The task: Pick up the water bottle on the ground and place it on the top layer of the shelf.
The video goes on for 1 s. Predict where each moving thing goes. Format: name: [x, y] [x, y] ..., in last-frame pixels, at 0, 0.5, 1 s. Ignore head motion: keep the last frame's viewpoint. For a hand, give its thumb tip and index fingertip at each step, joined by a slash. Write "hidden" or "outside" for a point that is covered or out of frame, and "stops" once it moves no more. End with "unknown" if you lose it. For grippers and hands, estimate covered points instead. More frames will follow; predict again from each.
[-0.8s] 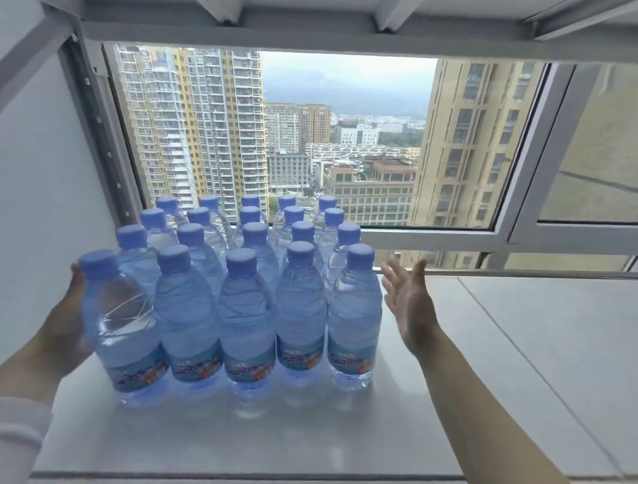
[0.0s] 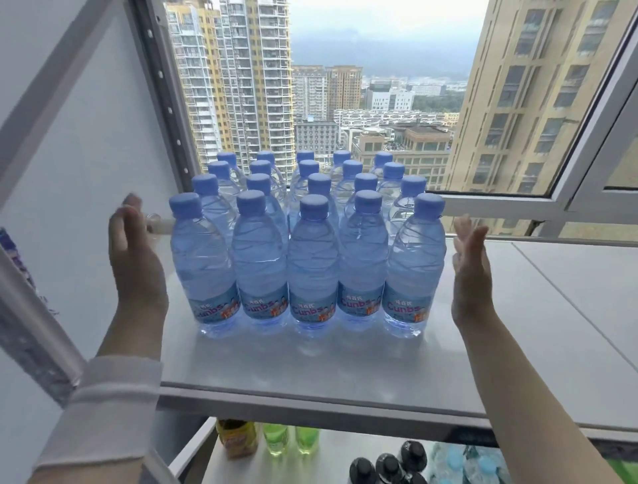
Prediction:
left hand: [126, 204]/[139, 192] [320, 260]/[312, 186] [324, 251]/[320, 187]
right hand: [479, 223]/[455, 212] [372, 213]/[375, 165] [359, 214]/[356, 184]

